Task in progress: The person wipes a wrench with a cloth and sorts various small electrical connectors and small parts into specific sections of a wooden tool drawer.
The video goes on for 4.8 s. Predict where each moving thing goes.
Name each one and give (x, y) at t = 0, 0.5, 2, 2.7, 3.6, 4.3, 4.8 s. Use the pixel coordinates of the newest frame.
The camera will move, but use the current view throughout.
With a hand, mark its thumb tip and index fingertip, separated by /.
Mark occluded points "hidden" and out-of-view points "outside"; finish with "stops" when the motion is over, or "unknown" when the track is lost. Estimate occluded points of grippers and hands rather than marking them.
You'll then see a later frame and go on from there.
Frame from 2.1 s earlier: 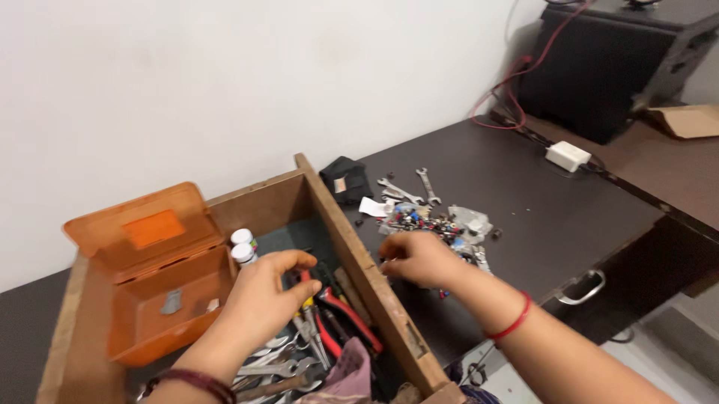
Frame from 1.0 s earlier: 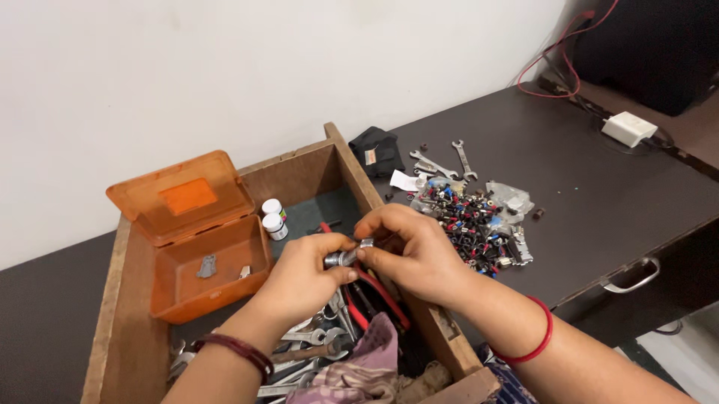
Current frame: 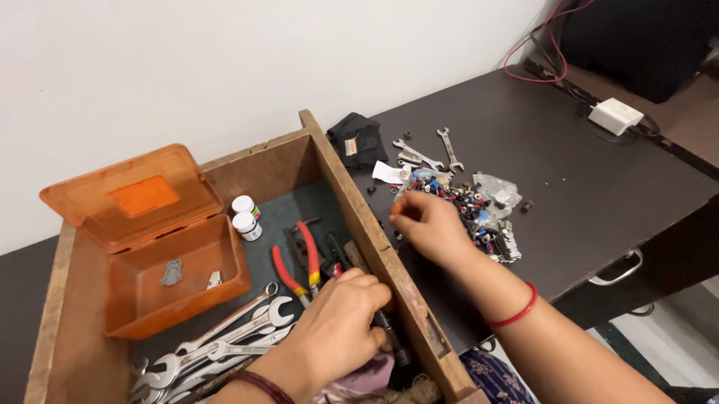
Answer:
silver metal bracket: (510, 242) (510, 242) (510, 242) (506, 222) (327, 242) (258, 264) (215, 278)
left hand: (373, 332)/(379, 316) (384, 327)/(382, 317) (339, 259)/(331, 242) (327, 251)/(324, 234) (332, 243)/(331, 228) (276, 253)/(269, 229) (319, 229)/(320, 220)
right hand: (394, 215)/(396, 212) (373, 218)/(375, 208) (372, 250)/(374, 239) (498, 229)/(507, 211) (353, 265)/(353, 236) (381, 240)/(384, 229) (460, 226)/(461, 206)

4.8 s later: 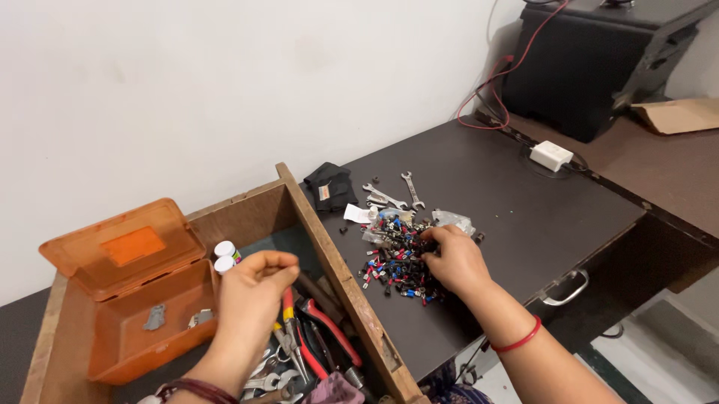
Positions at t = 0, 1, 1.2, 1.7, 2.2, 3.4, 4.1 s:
clear bag with pale blue part: (388, 218) (381, 215) (375, 220) (368, 217) (354, 238) (245, 237) hidden
left hand: (296, 266)/(297, 258) (335, 241)/(335, 237) (334, 242)/(334, 238) (336, 241)/(336, 238) (334, 239)/(333, 236) (240, 222)/(238, 213) (208, 288)/(201, 290)
right hand: (425, 257)/(425, 240) (393, 219)/(392, 202) (392, 226)/(387, 216) (384, 205)/(384, 203) (357, 247)/(354, 222) (368, 211)/(358, 215) (359, 246)/(362, 231)

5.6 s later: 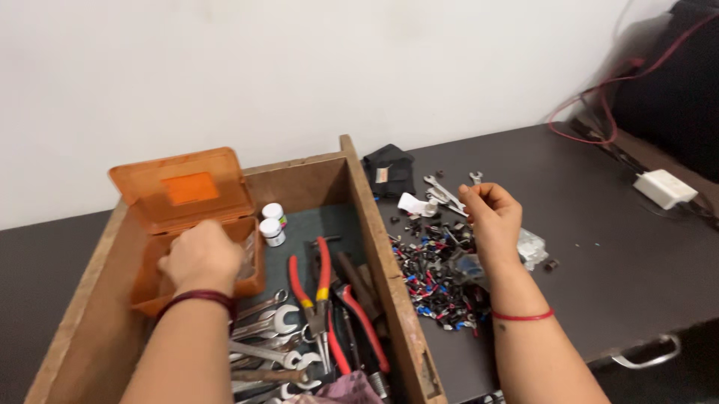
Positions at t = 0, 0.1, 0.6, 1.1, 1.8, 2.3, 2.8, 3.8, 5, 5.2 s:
clear bag with pale blue part: (246, 257) (245, 257) (246, 253) (244, 266) (226, 267) stops
small metal clip: hidden hidden hidden (440, 223) (429, 205) (406, 226) (301, 197) (214, 256) stops
small grey metal plate: hidden hidden hidden hidden hidden hidden hidden (422, 257) (420, 253) (409, 237)
left hand: (241, 239)/(222, 235) (239, 245)/(221, 240) (241, 251)/(227, 245) (254, 241)/(246, 259) (349, 222)/(342, 219) (403, 239)/(398, 220) (305, 198)/(299, 192) (366, 230)/(371, 218) stops
right hand: (464, 189)/(466, 197) (471, 186)/(471, 196) (453, 230)/(456, 216) (446, 232)/(447, 219) (434, 210)/(434, 204) (422, 233)/(421, 224) (434, 207)/(430, 208) (428, 227)/(420, 214) (423, 260)/(421, 245) (415, 246)/(415, 234)

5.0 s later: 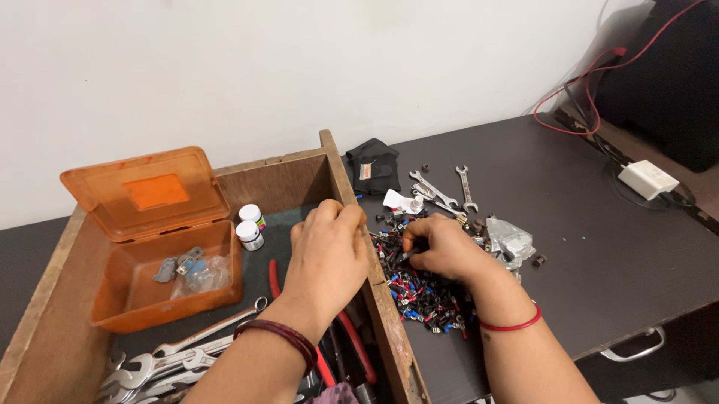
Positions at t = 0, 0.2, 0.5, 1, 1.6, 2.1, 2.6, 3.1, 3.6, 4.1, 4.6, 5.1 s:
small grey metal plate: (409, 256) (398, 240) (399, 228) (403, 238) (271, 208) hidden hidden hidden hidden hidden hidden hidden
clear bag with bright blue part: hidden hidden hidden hidden hidden (465, 279) (436, 254) (406, 224) (409, 234) (313, 218) (195, 237) (215, 277)
left hand: (356, 234)/(360, 224) (357, 235)/(361, 223) (379, 232)/(373, 216) (393, 241)/(392, 236) (260, 219)/(260, 202) (278, 231)/(268, 220) (336, 228)/(333, 227) (405, 248)/(389, 214) (403, 231)/(400, 225) (309, 205)/(306, 198) (178, 228)/(178, 225) (221, 256)/(216, 246)
right hand: (412, 263)/(410, 248) (404, 249)/(404, 237) (411, 231)/(408, 217) (418, 248)/(411, 225) (417, 228)/(416, 225) (442, 265)/(440, 246) (435, 234)/(438, 231) (448, 210)/(445, 208) (465, 234)/(445, 216) (430, 258)/(397, 235) (433, 237)/(403, 215) (434, 234)/(406, 213)

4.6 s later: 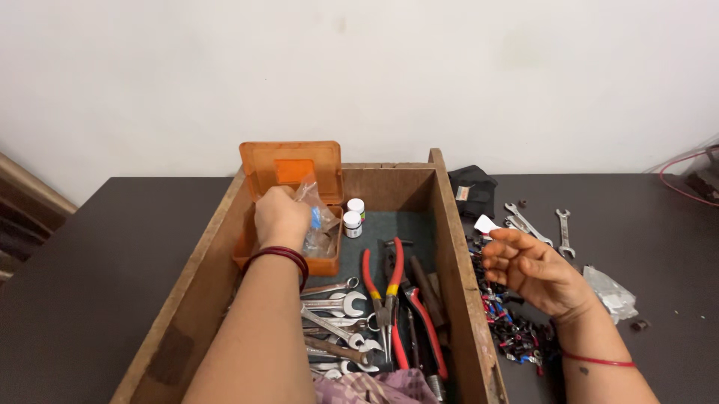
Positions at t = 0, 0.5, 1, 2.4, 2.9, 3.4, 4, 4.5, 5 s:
clear bag with bright blue part: (316, 211) (322, 247) (328, 248) (306, 242) stops
clear bag of silver parts: (610, 293) (610, 293) (610, 293) (610, 293) (610, 293) (582, 264) (537, 263) (514, 225) (410, 215)
left hand: (301, 202)/(299, 199) (326, 233)/(322, 224) (325, 233)/(328, 225) (373, 233)/(370, 218) (407, 237)/(403, 229) (417, 240)/(412, 229) (422, 240)/(417, 231) (445, 231)/(438, 220) (414, 208)/(412, 204)
right hand: (522, 260)/(494, 235) (524, 257)/(498, 233) (548, 248)/(527, 222) (565, 246)/(568, 237) (614, 291)/(626, 278) (502, 290)/(540, 269) (521, 288)/(541, 277) (521, 249)/(521, 239) (455, 245)/(458, 229)

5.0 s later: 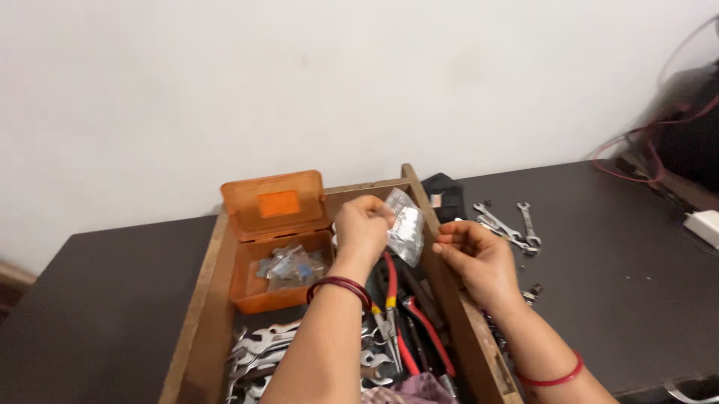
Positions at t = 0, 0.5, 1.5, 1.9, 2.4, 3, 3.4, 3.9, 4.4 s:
clear bag of silver parts: (403, 227) (312, 269) (313, 260) stops
small shiny metal fitting: hidden hidden (517, 293) (508, 295) (486, 257) hidden hidden hidden hidden
left hand: (396, 219)/(394, 216) (290, 241)/(290, 252) (401, 242)/(399, 236) (410, 239)/(410, 238) (442, 240)/(448, 222) (328, 227)/(332, 225) (331, 225)/(332, 219) (395, 230)/(399, 228) (409, 232)/(413, 233)
right hand: (439, 248)/(439, 233) (433, 252)/(434, 241) (509, 309)/(510, 289) (504, 304)/(511, 295) (502, 262)/(502, 256) (472, 265)/(469, 259) (513, 273)/(513, 268) (523, 299)/(521, 286) (517, 289)/(514, 279)

